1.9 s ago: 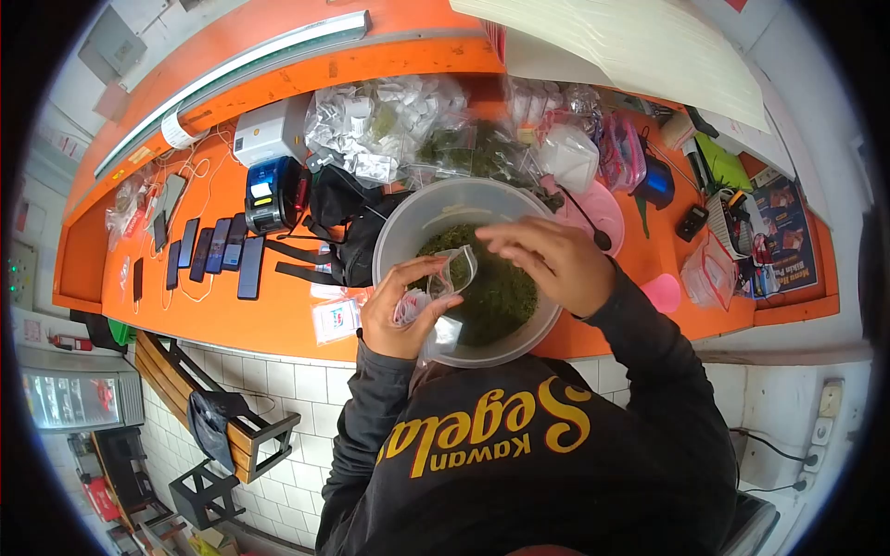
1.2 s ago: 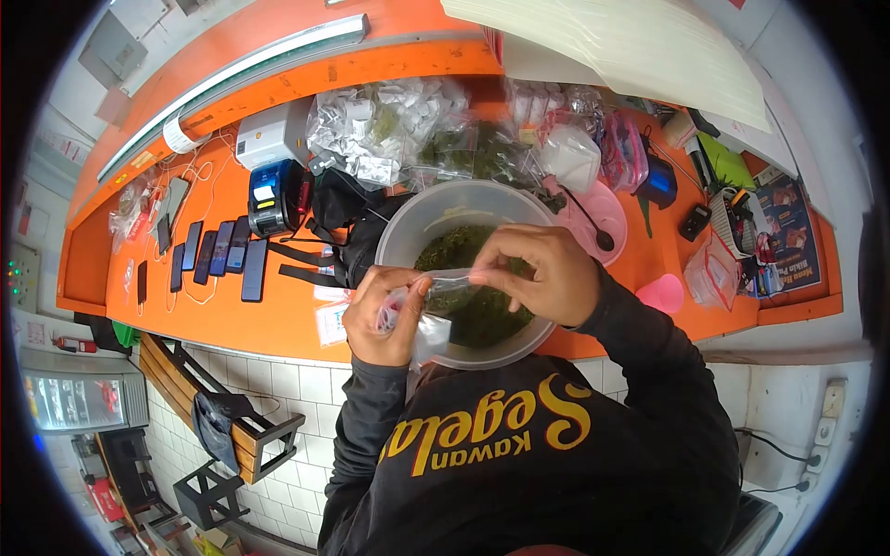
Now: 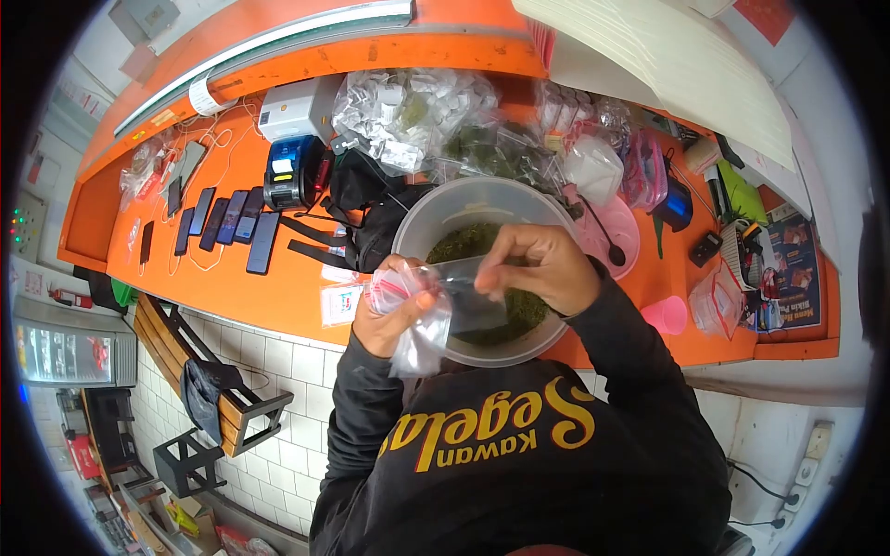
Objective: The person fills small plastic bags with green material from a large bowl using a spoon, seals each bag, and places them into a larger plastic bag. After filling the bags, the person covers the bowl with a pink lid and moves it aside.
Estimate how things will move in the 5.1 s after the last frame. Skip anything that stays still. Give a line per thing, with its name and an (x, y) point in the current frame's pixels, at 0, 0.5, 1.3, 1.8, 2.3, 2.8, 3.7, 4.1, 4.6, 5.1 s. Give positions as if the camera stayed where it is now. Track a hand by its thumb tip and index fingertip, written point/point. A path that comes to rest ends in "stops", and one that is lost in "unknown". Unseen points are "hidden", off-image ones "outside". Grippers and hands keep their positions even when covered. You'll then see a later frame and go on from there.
long black spoon: (481, 264) (481, 264) (481, 264) (481, 264) (437, 278) (513, 199) hidden hidden hidden hidden
bundle of empty zip bags: (412, 313) (419, 328) (413, 326) (376, 401) (352, 399) (387, 329) (433, 315) (408, 312) (432, 336) (402, 292)
small clear zip bag: (467, 292) (463, 271) (450, 312) (426, 392) (404, 377) (422, 287) (476, 271) (459, 276) (493, 297) hidden
left hand: (427, 294)/(417, 284) (456, 317)/(441, 314) (429, 308)/(435, 293) (419, 422)/(429, 377) (379, 413)/(368, 359) (419, 311)/(392, 271) (472, 297)/(452, 259) (435, 284)/(429, 271) (452, 301)/(455, 289) (405, 251)/(406, 255)
right hand: (488, 279)/(492, 279) (506, 230)/(519, 214) (471, 333)/(459, 326) (449, 286)/(443, 262) (430, 290)/(439, 298) (521, 185)/(507, 204) (516, 252)/(505, 233) (500, 261)/(498, 253) (491, 298)/(496, 287) (463, 247)/(466, 210)

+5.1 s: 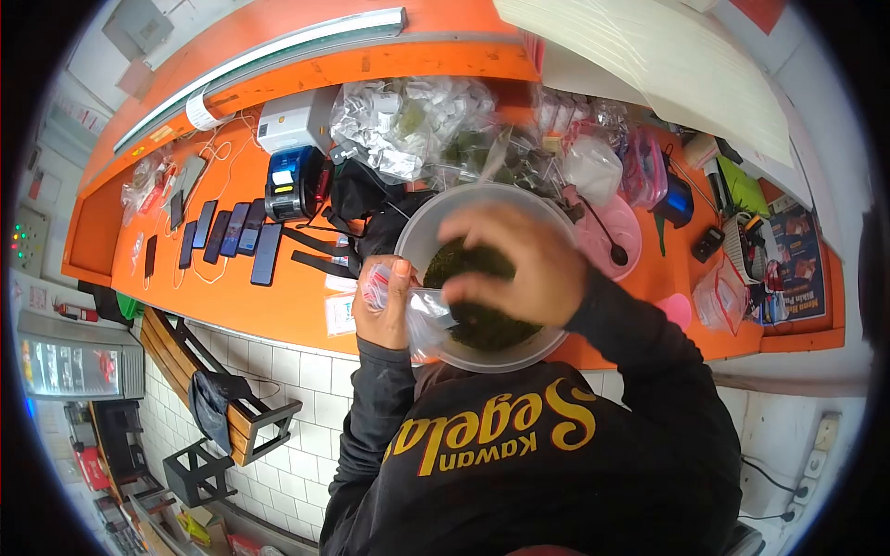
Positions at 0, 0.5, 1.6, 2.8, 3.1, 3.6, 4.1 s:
long black spoon: hidden hidden hidden (455, 259) (521, 211) (544, 304) hidden
bundle of empty zip bags: (403, 303) (396, 335) (400, 343) (346, 399) (385, 338) (424, 312) (435, 336)
small clear zip bag: hidden (456, 300) (440, 335) (370, 362) (424, 292) (458, 266) (465, 286)
left hand: (405, 262)/(406, 266) (425, 321)/(422, 307) (427, 325)/(429, 311) (358, 381)/(348, 336) (417, 314)/(396, 281) (459, 292)/(436, 260) (471, 314)/(444, 268)
right hand: (461, 258)/(462, 221) (495, 269)/(493, 263) (479, 363)/(461, 359) (449, 244)/(455, 256) (537, 191)/(525, 204) (550, 330)/(552, 308) (508, 253)/(490, 244)

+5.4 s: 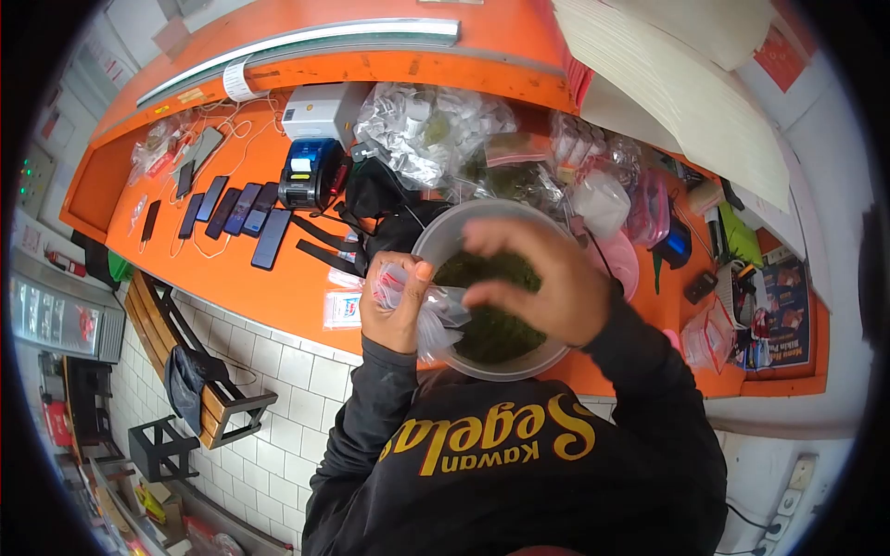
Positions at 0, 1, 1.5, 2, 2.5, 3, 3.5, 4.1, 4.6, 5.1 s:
long black spoon: hidden hidden hidden (449, 305) (452, 287) (558, 227) (570, 319) hidden hidden hidden
bundle of empty zip bags: (414, 303) (450, 345) (414, 341) (361, 397) (348, 399) (399, 329) (444, 316) (444, 337) (435, 333) (441, 337)
small clear zip bag: hidden (458, 289) (459, 327) (414, 383) (383, 372) (451, 289) (486, 282) (497, 294) (488, 306) (507, 313)
left hand: (428, 267)/(415, 269) (481, 325)/(460, 323) (433, 327)/(446, 315) (393, 399)/(403, 360) (369, 386)/(365, 349) (440, 313)/(425, 274) (483, 304)/(469, 265) (481, 317)/(476, 272) (464, 299)/(460, 292) (478, 314)/(475, 304)
right hand: (482, 276)/(486, 224) (486, 311)/(479, 300) (489, 365)/(473, 358) (470, 309)/(461, 284) (443, 282)/(445, 302) (573, 213)/(556, 224) (561, 346)/(572, 321) (535, 272)/(519, 259) (523, 301)/(532, 296) (511, 314)/(514, 305)

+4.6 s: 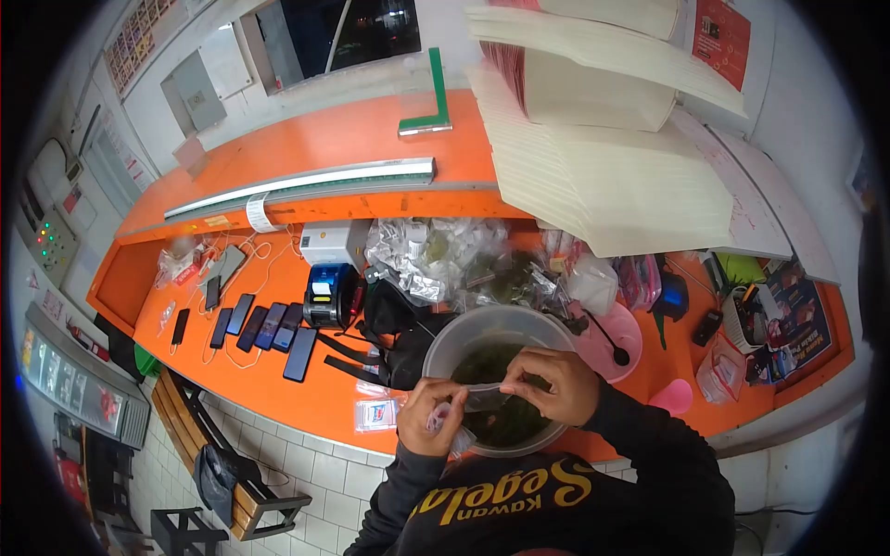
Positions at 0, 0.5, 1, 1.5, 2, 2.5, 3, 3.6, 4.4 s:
long black spoon: hidden hidden hidden hidden hidden hidden (467, 415) (470, 362) (527, 405)
bundle of empty zip bags: (444, 423) (449, 425) (434, 406) (423, 435) (447, 433) (424, 437) (418, 488) (389, 480) (434, 408)
small clear zip bag: hidden hidden hidden (478, 404) (464, 400) (466, 425) (461, 479) (422, 460) (471, 388)
left hand: (464, 394)/(460, 389) (477, 404)/(472, 397) (438, 376)/(431, 378) (453, 427)/(451, 419) (476, 413)/(464, 417) (443, 427)/(450, 416) (454, 498)/(462, 466) (405, 474)/(404, 442) (468, 395)/(453, 377)
right hand: (509, 389)/(518, 384) (499, 400)/(500, 393) (461, 413)/(455, 394) (501, 379)/(504, 372) (480, 410)/(485, 402) (489, 459)/(478, 455) (485, 401)/(477, 384) (461, 359)/(461, 373) (529, 418)/(517, 400)

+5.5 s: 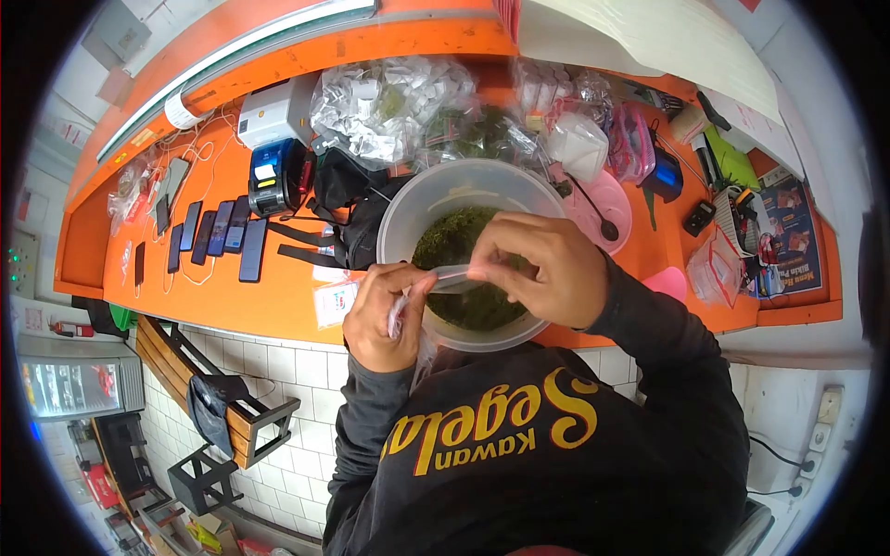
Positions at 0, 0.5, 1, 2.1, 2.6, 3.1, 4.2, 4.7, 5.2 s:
long black spoon: hidden (446, 271) hidden hidden (423, 260) (428, 272) (540, 255) hidden hidden
bundle of empty zip bags: (405, 328) (390, 291) (378, 311) (373, 327) (361, 388) (334, 378) (413, 299) (406, 315) (410, 324)
small clear zip bag: (452, 281) (481, 199) hidden hidden hidden hidden hidden hidden hidden
small clear zip bag: hidden hidden (437, 255) (427, 295) (408, 369) (366, 354) (458, 259) (451, 275) (457, 289)
left hand: (428, 281)/(419, 275) (394, 245)/(397, 242) (393, 274)/(395, 273) (405, 304)/(413, 285) (400, 402)/(391, 341) (355, 379)/(349, 331) (458, 285)/(433, 252) (442, 290)/(437, 261) (435, 288)/(430, 282)
right hand: (481, 273)/(486, 262) (480, 201)/(483, 174) (465, 225)/(460, 225) (463, 326)/(437, 323) (427, 282)/(434, 256) (423, 281)/(432, 290) (545, 278)/(541, 250) (486, 252)/(474, 240) (487, 278)/(493, 270)

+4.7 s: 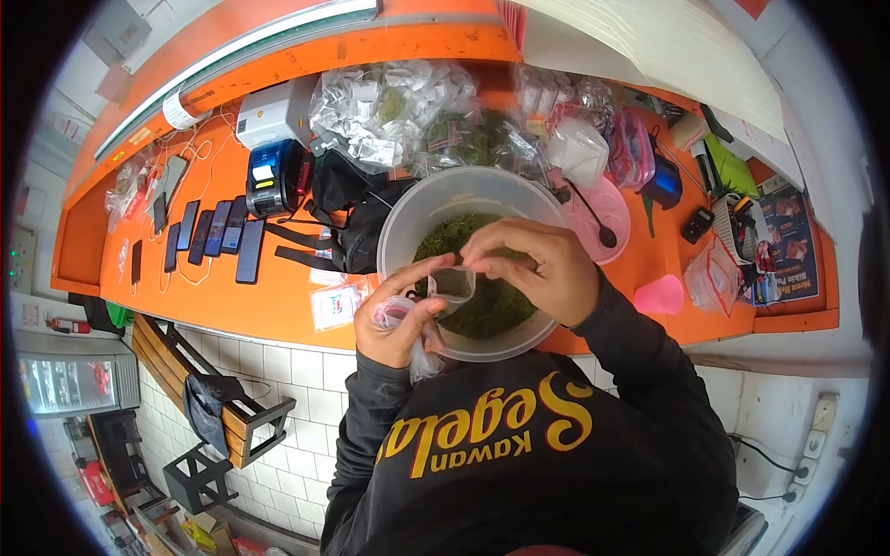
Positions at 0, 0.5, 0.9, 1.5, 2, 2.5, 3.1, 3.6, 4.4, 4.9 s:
long black spoon: hidden hidden hidden hidden hidden hidden (436, 292) (430, 275) (532, 290) hidden
bundle of empty zip bags: (405, 325) (408, 334) (422, 333) (391, 315) (411, 324) (396, 311) (356, 377) (346, 392) (413, 295) (419, 317)
small clear zip bag: (451, 286) (456, 300) (488, 305) hidden hidden hidden hidden hidden hidden hidden
small clear zip bag: hidden hidden hidden (441, 272) (443, 300) (427, 275) (408, 357) (381, 368) (448, 263) (463, 269)
left hand: (441, 301)/(437, 271) (434, 297)/(429, 292) (455, 305)/(449, 291) (395, 285)/(399, 277) (444, 302)/(435, 302) (410, 289)/(401, 280) (399, 383)/(397, 336) (372, 387)/(371, 348) (453, 282)/(433, 252) (455, 296)/(437, 260)
right hand: (486, 264)/(474, 251) (486, 290)/(492, 282) (485, 298)/(486, 287) (458, 265)/(454, 257) (450, 298)/(452, 283) (455, 301)/(447, 289) (424, 265)/(421, 246) (422, 282)/(432, 287) (527, 311)/(528, 288) (501, 251)/(486, 237)

